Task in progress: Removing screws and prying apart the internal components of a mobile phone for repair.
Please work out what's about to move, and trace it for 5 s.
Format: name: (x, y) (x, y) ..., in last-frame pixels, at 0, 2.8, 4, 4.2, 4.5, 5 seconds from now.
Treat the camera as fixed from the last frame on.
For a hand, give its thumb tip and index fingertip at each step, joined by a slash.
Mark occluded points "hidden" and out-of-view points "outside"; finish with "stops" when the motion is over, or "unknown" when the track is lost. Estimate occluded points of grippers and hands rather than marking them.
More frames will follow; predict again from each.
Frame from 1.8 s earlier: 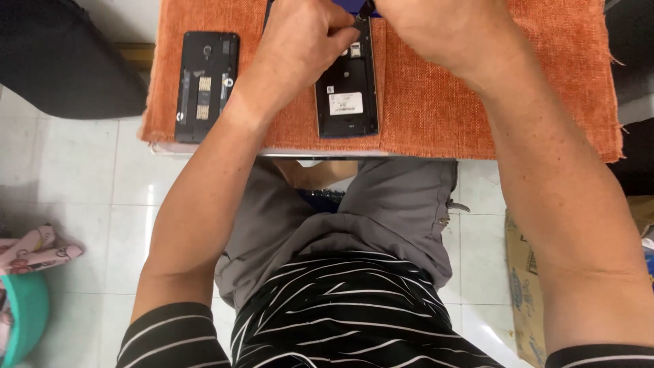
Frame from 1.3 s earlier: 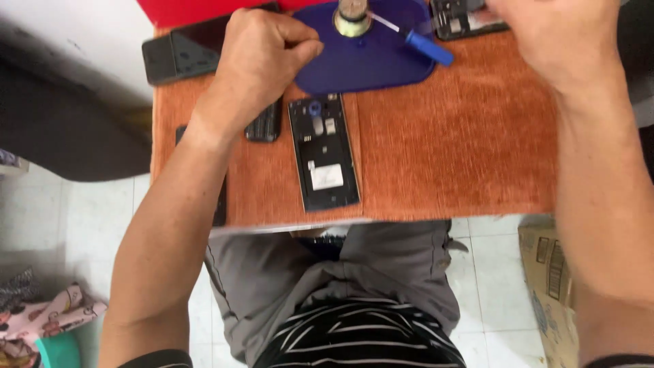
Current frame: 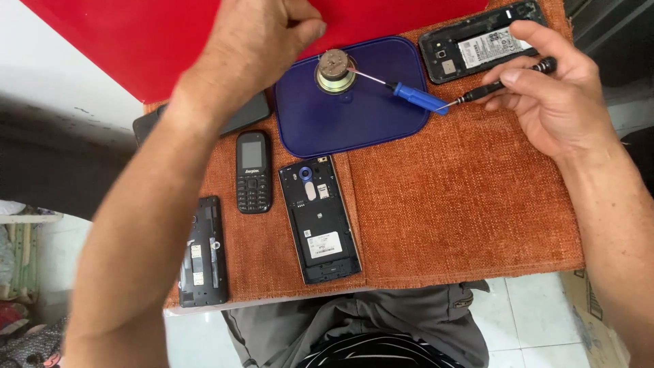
backless smartphone with blue camera ring: (319, 219) (315, 217) (328, 255) (336, 264) (323, 240) (271, 181)
black precision screwdriver: (496, 86) (430, 171) (371, 319) (369, 312) (354, 285) (318, 196)
left hand: (320, 27)/(307, 43) (282, 234)/(269, 207) (280, 278)/(265, 242) (296, 285)/(263, 250) (274, 255)/(247, 215) (194, 178)/(214, 148)
right hand: (502, 76)/(510, 26) (397, 199)/(385, 184) (355, 295)/(355, 253) (344, 301)/(345, 270) (327, 289)/(324, 261) (295, 213)/(300, 212)

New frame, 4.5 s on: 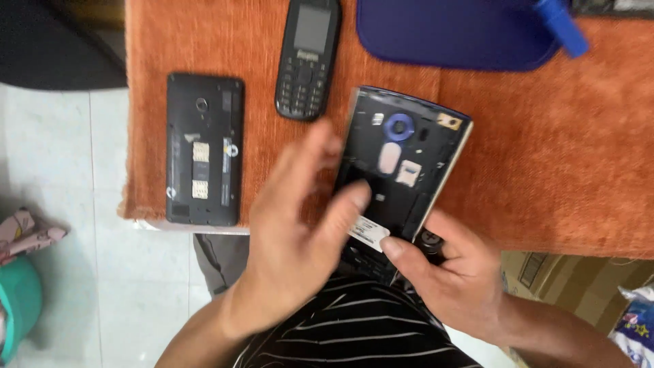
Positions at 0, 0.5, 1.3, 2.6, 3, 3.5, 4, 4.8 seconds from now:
backless smartphone with blue camera ring: (393, 182) (357, 83) (383, 90) (376, 102) (337, 91) (278, 53) (267, 49) (254, 66)
black precision screwdriver: (430, 243) (420, 123) (430, 144) (426, 143) (444, 190) (343, 234) (330, 196) (333, 189)
left hand: (354, 189)/(325, 125) (284, 33)/outside (359, 63)/(363, 11) (402, 108)/(392, 89) (287, 5)/outside outside (307, 150)/(279, 62) (303, 166)/(288, 130)
right hand: (392, 241)/(388, 206) (381, 139)/(380, 139) (395, 148)/(398, 135) (392, 144)/(391, 130) (422, 141)/(355, 161) outside/(189, 127) outside/(206, 71) (280, 58)/(243, 116)

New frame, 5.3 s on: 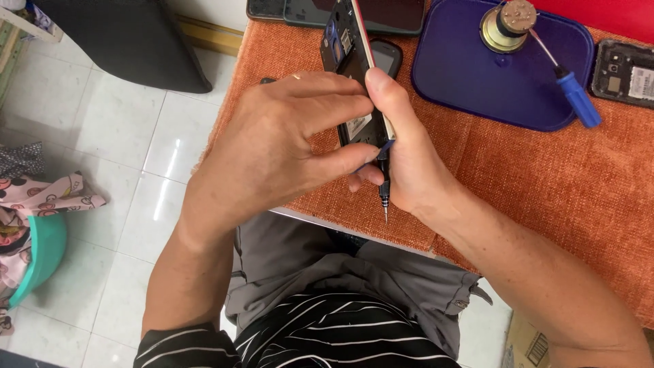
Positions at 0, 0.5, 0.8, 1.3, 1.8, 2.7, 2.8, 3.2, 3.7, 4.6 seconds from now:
backless smartphone with blue camera ring: (357, 70) (353, 77) (351, 68) (329, 93) (336, 89) (348, 75) (349, 75) (358, 79) (376, 69) (374, 42)
black precision screwdriver: (384, 172) (378, 175) (377, 183) (370, 199) (367, 188) (373, 181) (373, 181) (377, 174) (388, 159) (375, 181)
left hand: (368, 143)/(376, 106) (367, 147)/(352, 78) (383, 178)/(322, 59) (354, 182)/(337, 156) (368, 180)/(342, 165) (370, 167)/(360, 133) (370, 163)/(360, 127) (368, 145)/(367, 113) (372, 128)/(378, 100) (387, 163)/(383, 122)
right hand: (375, 76)/(333, 124) (387, 69)/(328, 112) (406, 69)/(335, 79) (354, 120)/(327, 151) (375, 94)/(331, 121) (394, 77)/(337, 103) (398, 73)/(334, 103) (404, 61)/(341, 106) (423, 46)/(346, 104) (452, 89)/(367, 79)

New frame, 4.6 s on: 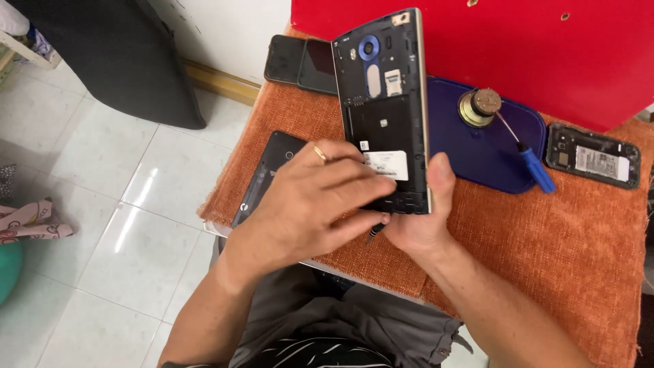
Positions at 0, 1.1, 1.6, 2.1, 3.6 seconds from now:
backless smartphone with blue camera ring: (383, 118) (369, 127) (371, 122) (379, 113) (420, 120)
black precision screwdriver: (376, 230) (365, 219) (365, 221) (375, 229) (410, 210)
left hand: (391, 216)/(391, 183) (338, 150)/(348, 160) (337, 149)/(357, 120) (357, 158)/(367, 129) (412, 186)/(414, 168)
right hand: (444, 159)/(371, 143) (406, 192)/(369, 188) (416, 176)/(362, 175) (455, 141)/(357, 132) (449, 127)/(389, 147)

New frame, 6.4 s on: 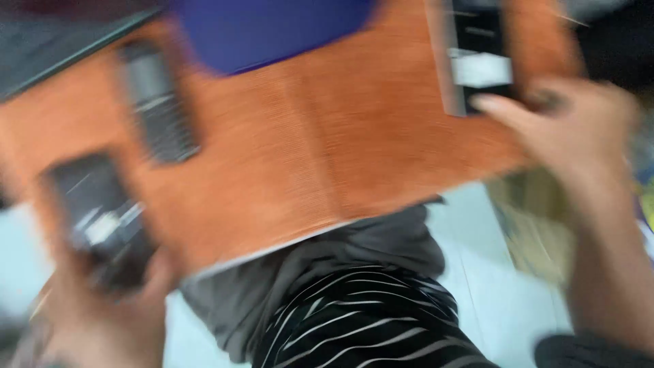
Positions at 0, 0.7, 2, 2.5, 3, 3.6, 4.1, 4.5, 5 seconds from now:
backless smartphone with blue camera ring: (476, 36) (492, 28) stops
black smartphone with two exposed SIM slots: (100, 223) (67, 242) (288, 145) (290, 141) (287, 133) (276, 126) (257, 142) (257, 144) (268, 144)
black precision screwdriver: hidden hidden (445, 100) (349, 68) (350, 58) (350, 47) (250, 45) (255, 37) (258, 28)
left hand: (169, 246)/(80, 210) (76, 279)/(49, 271) (325, 225)/(302, 171) (332, 225)/(343, 162) (329, 199)/(343, 160) (331, 204)/(344, 166) (313, 213)/(291, 177) (314, 212)/(296, 180) (315, 212)/(297, 181)
right hand: (469, 102)/(527, 119) (447, 318)/(453, 320) (418, 104)/(420, 43) (315, 64)/(313, 51) (322, 70)/(316, 54) (322, 58)/(325, 11) (222, 46)/(211, 4) (229, 33)/outside (231, 20)/outside

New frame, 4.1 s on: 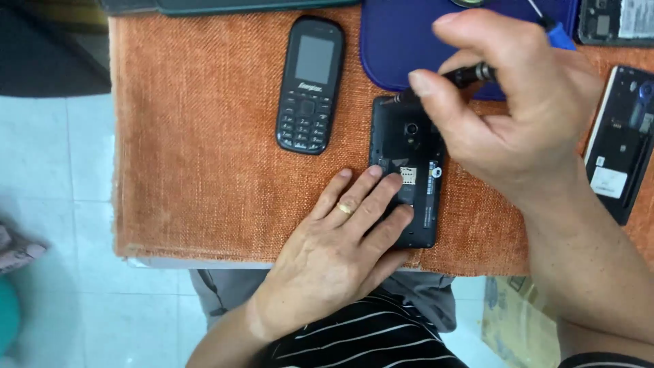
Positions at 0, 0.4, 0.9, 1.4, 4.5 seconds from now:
black precision screwdriver: (455, 79) (460, 72) (466, 63) (466, 63) hidden
left hand: (414, 254)/(409, 212) (412, 252)/(411, 216) (410, 251)/(410, 216) (410, 253)/(410, 218) (387, 233)/(402, 211)
right hand: (415, 62)/(448, 25) (426, 52)/(458, 12) (436, 41)/(468, 4) (434, 43)/(458, 15) unknown

